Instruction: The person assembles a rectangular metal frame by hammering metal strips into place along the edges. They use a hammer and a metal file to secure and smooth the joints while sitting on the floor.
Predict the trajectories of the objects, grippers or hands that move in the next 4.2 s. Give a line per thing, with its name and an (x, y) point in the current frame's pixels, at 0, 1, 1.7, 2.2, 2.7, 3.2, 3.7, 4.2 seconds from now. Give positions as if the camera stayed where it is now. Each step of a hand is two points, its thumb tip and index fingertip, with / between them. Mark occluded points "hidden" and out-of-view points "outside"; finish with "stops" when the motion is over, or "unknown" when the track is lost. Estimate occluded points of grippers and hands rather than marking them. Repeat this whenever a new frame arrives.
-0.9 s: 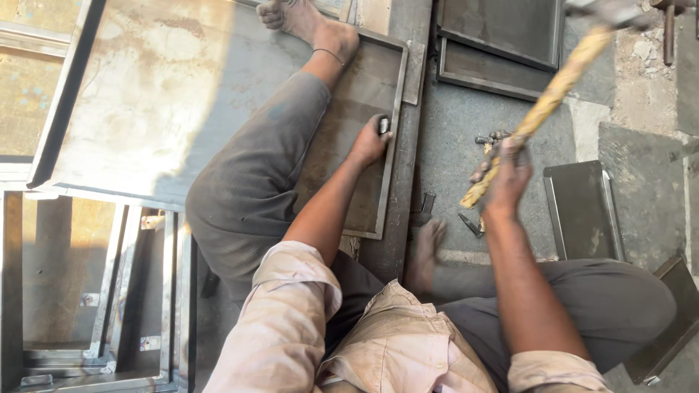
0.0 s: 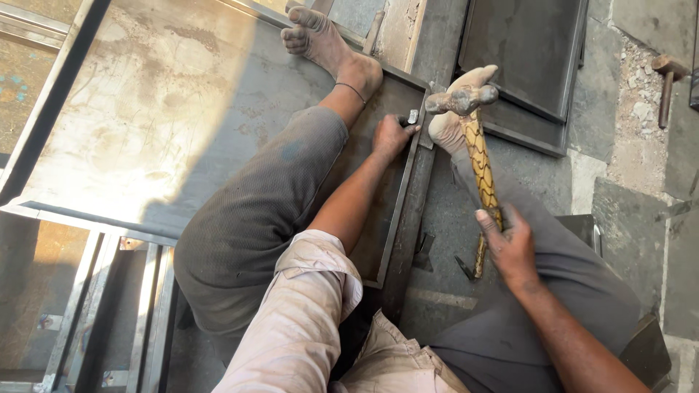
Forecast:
yellow-handled ball-peen hammer: (478, 164) (466, 101) (537, 21) (461, 69) (472, 65) (476, 59) (454, 39) (422, 89)
small steel chisel tool: (411, 118) (417, 99) (410, 117) (404, 126) (397, 140) (398, 146) (389, 149) (383, 168)
left hand: (420, 131)/(408, 125) (422, 116)/(410, 113) (419, 123)/(408, 119) (417, 125)/(403, 120) (407, 150)/(390, 149) (405, 158)/(390, 158) (400, 163)/(384, 166) (392, 181)/(380, 182)
right hand: (479, 217)/(486, 220) (496, 131)/(516, 116) (544, 86)/(563, 84) (517, 119)/(541, 109) (523, 137)/(545, 125) (522, 135)/(541, 123) (511, 126)/(529, 114) (497, 151)/(516, 140)

